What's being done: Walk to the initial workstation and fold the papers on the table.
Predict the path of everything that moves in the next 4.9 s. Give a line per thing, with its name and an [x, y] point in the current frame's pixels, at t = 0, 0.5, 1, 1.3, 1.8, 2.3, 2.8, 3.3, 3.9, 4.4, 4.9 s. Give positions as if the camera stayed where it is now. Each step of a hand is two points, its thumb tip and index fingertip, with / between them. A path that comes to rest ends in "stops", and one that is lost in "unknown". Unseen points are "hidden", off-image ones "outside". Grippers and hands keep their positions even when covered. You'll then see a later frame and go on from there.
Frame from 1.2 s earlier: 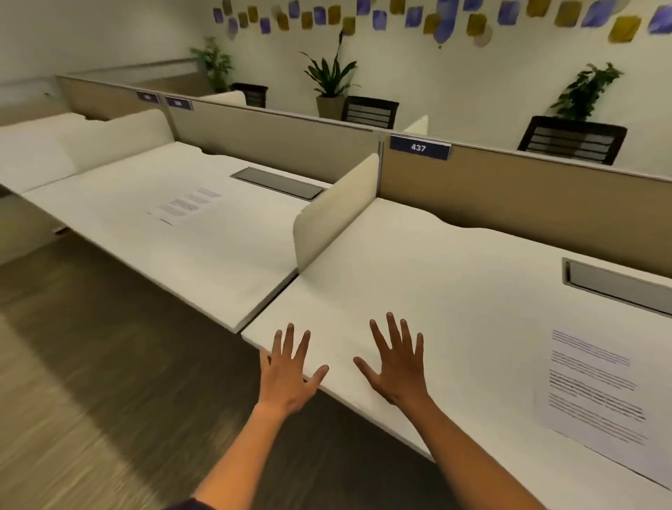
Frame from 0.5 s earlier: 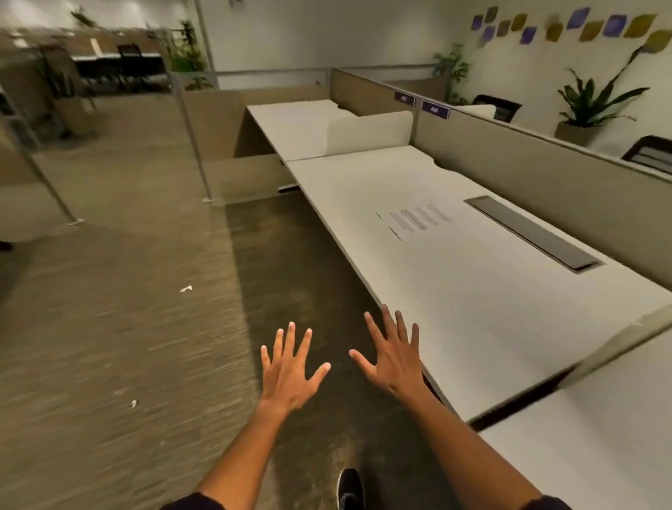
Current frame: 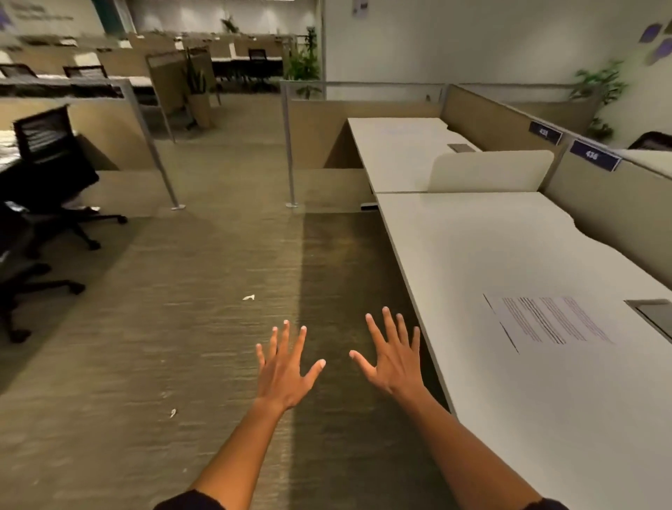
left hand: [322, 360]/[302, 325] [298, 252]/[287, 235] [303, 197]/[295, 186] [312, 171]/[304, 163] [322, 150]/[317, 143] [332, 133]/[330, 128] [351, 126]/[350, 121] [372, 126]/[374, 121] [382, 128]/[389, 124] stops
right hand: [353, 349]/[369, 315] [319, 240]/[335, 224] [319, 187]/[331, 177] [326, 163]/[336, 155] [335, 142]/[345, 137] [346, 130]/[358, 126] [368, 127]/[380, 126] [382, 131]/[393, 131] [388, 129]/[400, 132] [393, 117]/[402, 125] [398, 128]/[401, 131]

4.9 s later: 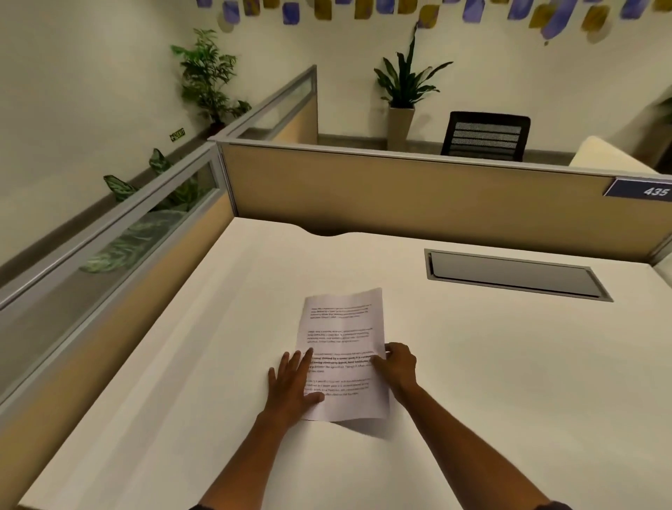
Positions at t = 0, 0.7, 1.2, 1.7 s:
printed white sheet of paper: [342, 355] [432, 350] [454, 372] [450, 375]
left hand: [324, 390]/[308, 348] [389, 359]/[386, 353] [416, 370]/[410, 362] [425, 380]/[405, 357]
right hand: [374, 359]/[377, 352] [476, 362]/[478, 365] [502, 382]/[507, 374] [490, 386]/[507, 367]

